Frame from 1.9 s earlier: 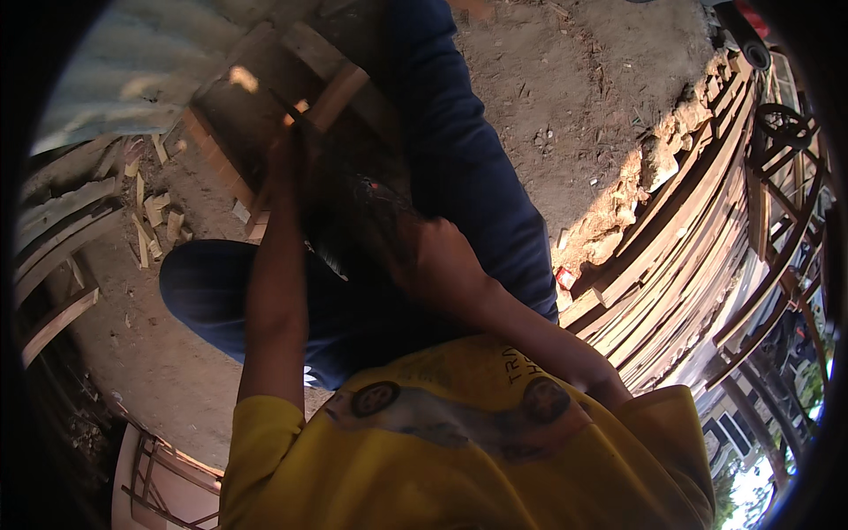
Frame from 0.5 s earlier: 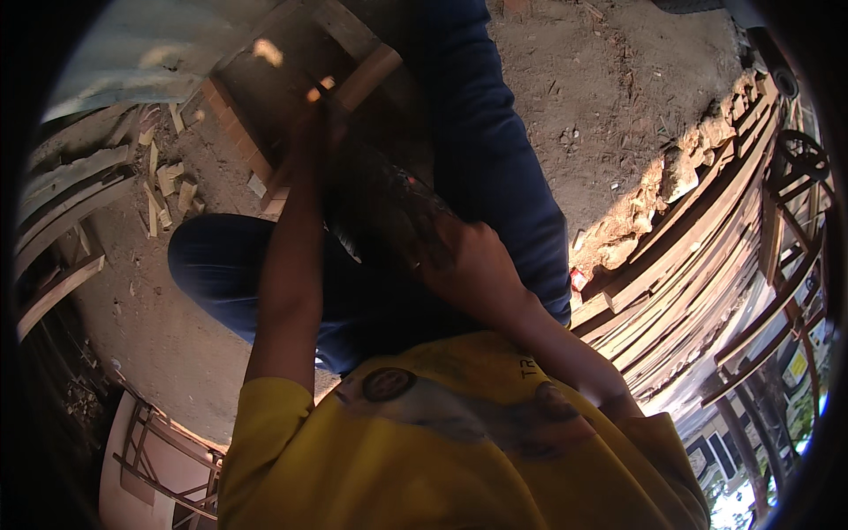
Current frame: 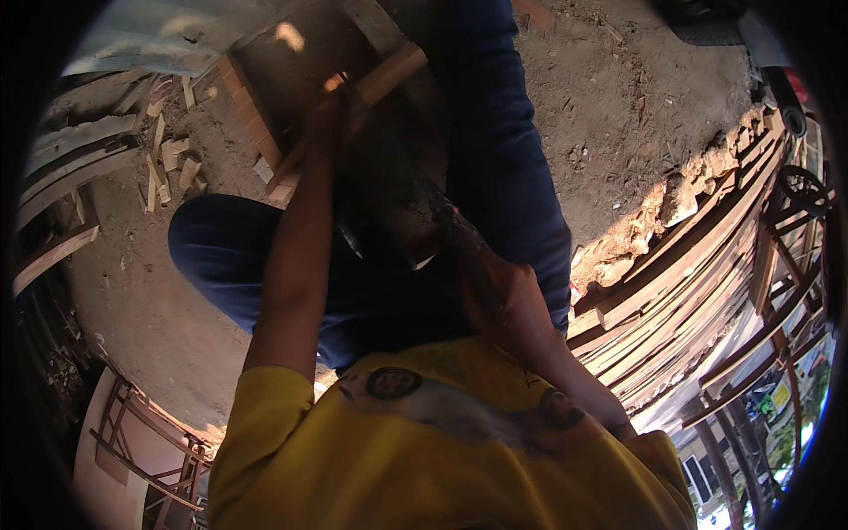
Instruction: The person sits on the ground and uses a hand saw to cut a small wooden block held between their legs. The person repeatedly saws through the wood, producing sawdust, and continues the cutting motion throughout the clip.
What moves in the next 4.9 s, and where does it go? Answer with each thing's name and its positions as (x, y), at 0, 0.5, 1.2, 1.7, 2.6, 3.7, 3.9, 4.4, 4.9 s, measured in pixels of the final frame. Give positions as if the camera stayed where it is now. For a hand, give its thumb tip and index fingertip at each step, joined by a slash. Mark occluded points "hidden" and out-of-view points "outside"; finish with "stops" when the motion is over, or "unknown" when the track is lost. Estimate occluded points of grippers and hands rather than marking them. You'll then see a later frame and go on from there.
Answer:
hand saw with dark handle: (421, 188) (390, 156) (399, 178) (422, 195) (410, 197) (423, 207) (402, 170) (418, 194) (397, 164)
right hand: (457, 274)/(457, 250) (439, 251)/(442, 232) (434, 258)/(438, 238) (456, 282)/(464, 270) (454, 275)/(455, 261) (445, 291)/(454, 280) (439, 263)/(443, 251) (442, 277)/(447, 258) (430, 257)/(436, 242)

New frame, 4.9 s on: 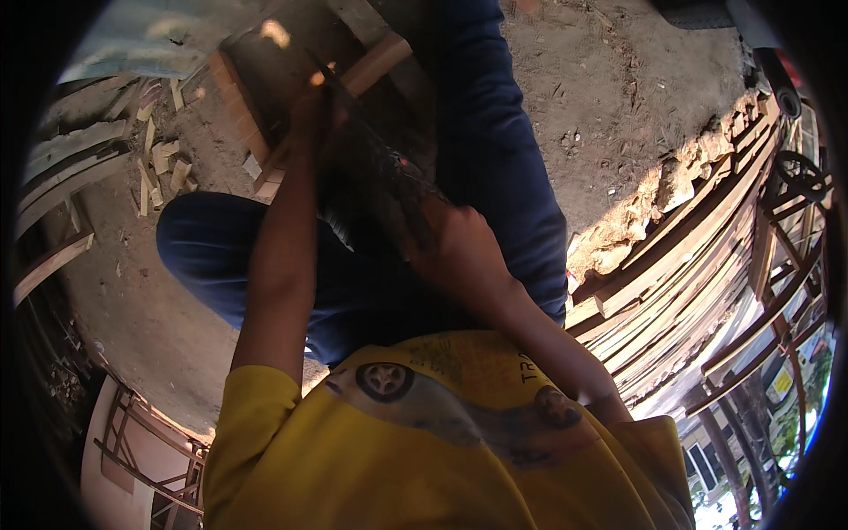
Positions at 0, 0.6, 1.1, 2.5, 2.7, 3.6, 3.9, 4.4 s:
hand saw with dark handle: (382, 150) (375, 143) (406, 188) (383, 146) (430, 112) (420, 95) (399, 110) (397, 112)
left hand: (341, 102)/(334, 78) (343, 98)/(332, 71) (339, 100)/(328, 79) (344, 101)/(328, 74) (358, 106)/(333, 93) (361, 90)/(329, 66) (357, 93)/(332, 66) (368, 99)/(345, 85)
right hand: (419, 244)/(425, 228) (413, 236)/(420, 221) (428, 262)/(434, 244) (420, 222)/(428, 213) (467, 199)/(472, 198) (473, 174)/(477, 174) (447, 184)/(451, 187) (438, 191)/(445, 192)

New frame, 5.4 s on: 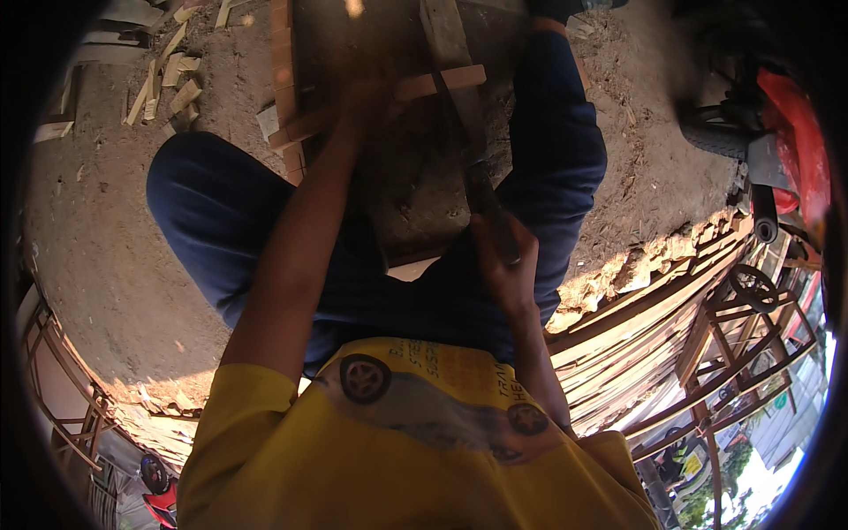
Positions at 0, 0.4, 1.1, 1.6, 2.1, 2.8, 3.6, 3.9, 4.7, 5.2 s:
hand saw with dark handle: (468, 148) (446, 146) (448, 170) (438, 136) (450, 170) (449, 166) (438, 137) (444, 165) (433, 127) (436, 139)
right hand: (476, 221)/(479, 216) (454, 219)/(458, 222) (453, 246)/(460, 253) (440, 225)/(448, 235) (453, 236)/(458, 245) (452, 231)/(459, 242) (436, 198)/(441, 206) (442, 223)/(448, 231) (435, 202)/(441, 207) (443, 216)/(448, 222)

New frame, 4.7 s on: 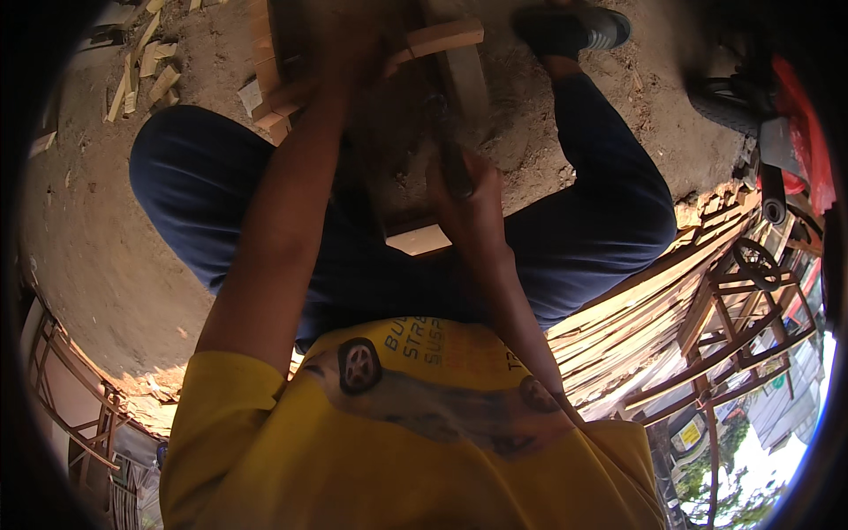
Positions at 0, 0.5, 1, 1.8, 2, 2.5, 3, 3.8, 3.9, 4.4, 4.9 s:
hand saw with dark handle: (429, 93) (433, 106) (452, 132) (435, 104) (451, 147) (442, 101) (437, 127) (451, 148) (430, 113) (458, 167) (467, 167)
left hand: (390, 58)/(385, 36) (389, 59)/(381, 35) (391, 61)/(381, 42) (388, 65)/(377, 50) (389, 60)/(378, 43) (407, 55)/(394, 44) (393, 58)/(386, 40) (386, 52)/(378, 35) (383, 57)/(377, 41) (388, 63)/(381, 43) (385, 68)/(377, 50)
right hand: (433, 173)/(440, 177) (443, 187)/(448, 194) (453, 196)/(458, 206) (447, 190)/(447, 195) (463, 221)/(465, 232) (449, 186)/(452, 198) (447, 201)/(452, 215) (459, 220)/(465, 233) (442, 201)/(449, 211) (475, 257)/(476, 264) (474, 252)/(477, 258)

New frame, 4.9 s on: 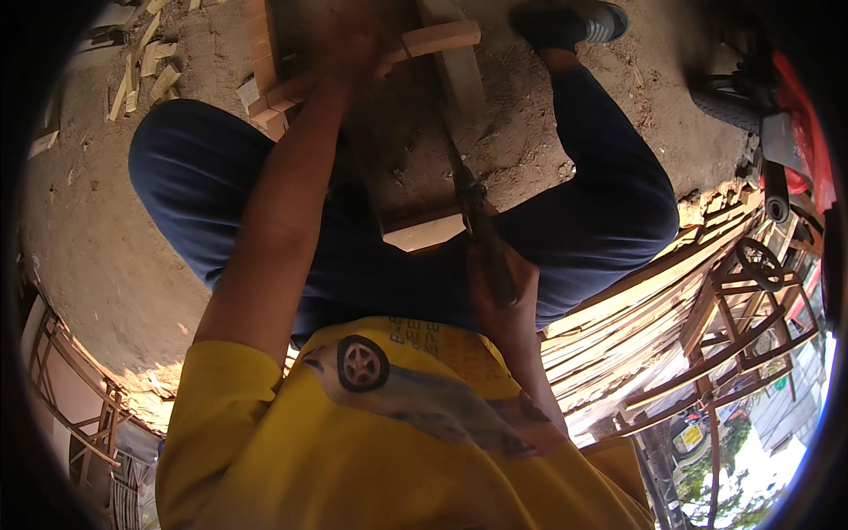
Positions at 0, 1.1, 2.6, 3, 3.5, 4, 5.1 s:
hand saw with dark handle: (458, 159) (406, 150) (436, 125) (456, 161) (431, 119) (435, 132) (446, 156)
left hand: (381, 65)/(373, 46) (379, 49)/(371, 27) (380, 52)/(375, 39) (378, 50)/(377, 36) (382, 52)/(378, 38) (382, 54)/(374, 36) (379, 54)/(373, 44)
right hand: (466, 244)/(469, 251) (430, 237)/(434, 239) (452, 217)/(455, 224) (467, 241)/(472, 251) (442, 202)/(447, 213) (448, 209)/(451, 218) (443, 203)/(449, 221)

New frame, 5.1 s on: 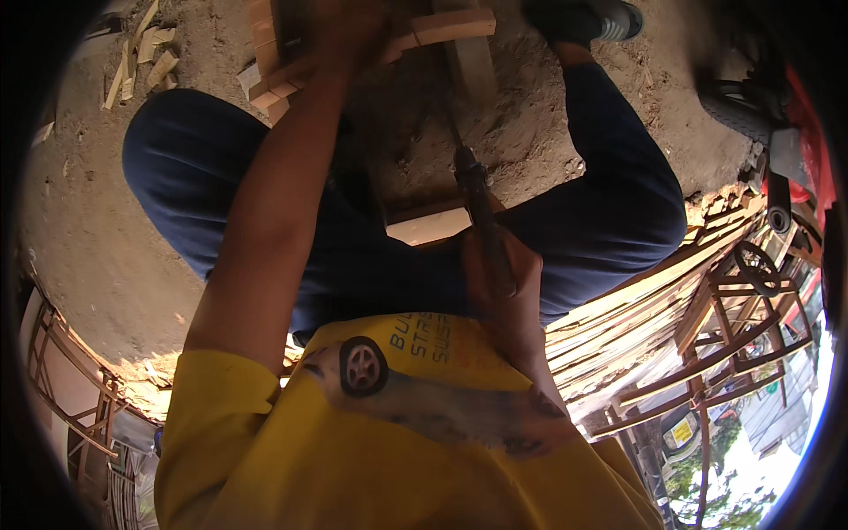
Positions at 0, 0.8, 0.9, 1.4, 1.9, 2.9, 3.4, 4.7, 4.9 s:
hand saw with dark handle: (460, 146) (430, 116) (450, 115) (474, 164) (448, 75) (450, 99) (439, 75) (433, 71) (443, 90)
wooden block with saw cuts: (370, 45) (360, 33) (358, 31) (350, 30) (364, 35) (354, 27) (364, 28) stops
left hand: (388, 37)/(382, 26) (375, 34)/(373, 18) (377, 36)/(377, 16) (354, 24)/outside (380, 37)/(395, 6) (371, 44)/(379, 7) (391, 41)/(379, 6) (391, 26)/(385, 8) (391, 26)/(386, 8)
right hand: (455, 194)/(461, 212) (440, 211)/(447, 211) (452, 228)/(459, 225) (469, 259)/(475, 239) (425, 171)/(437, 169) (448, 172)/(450, 165) (449, 149)/(451, 163) (442, 153)/(444, 165) (451, 166)/(454, 179)

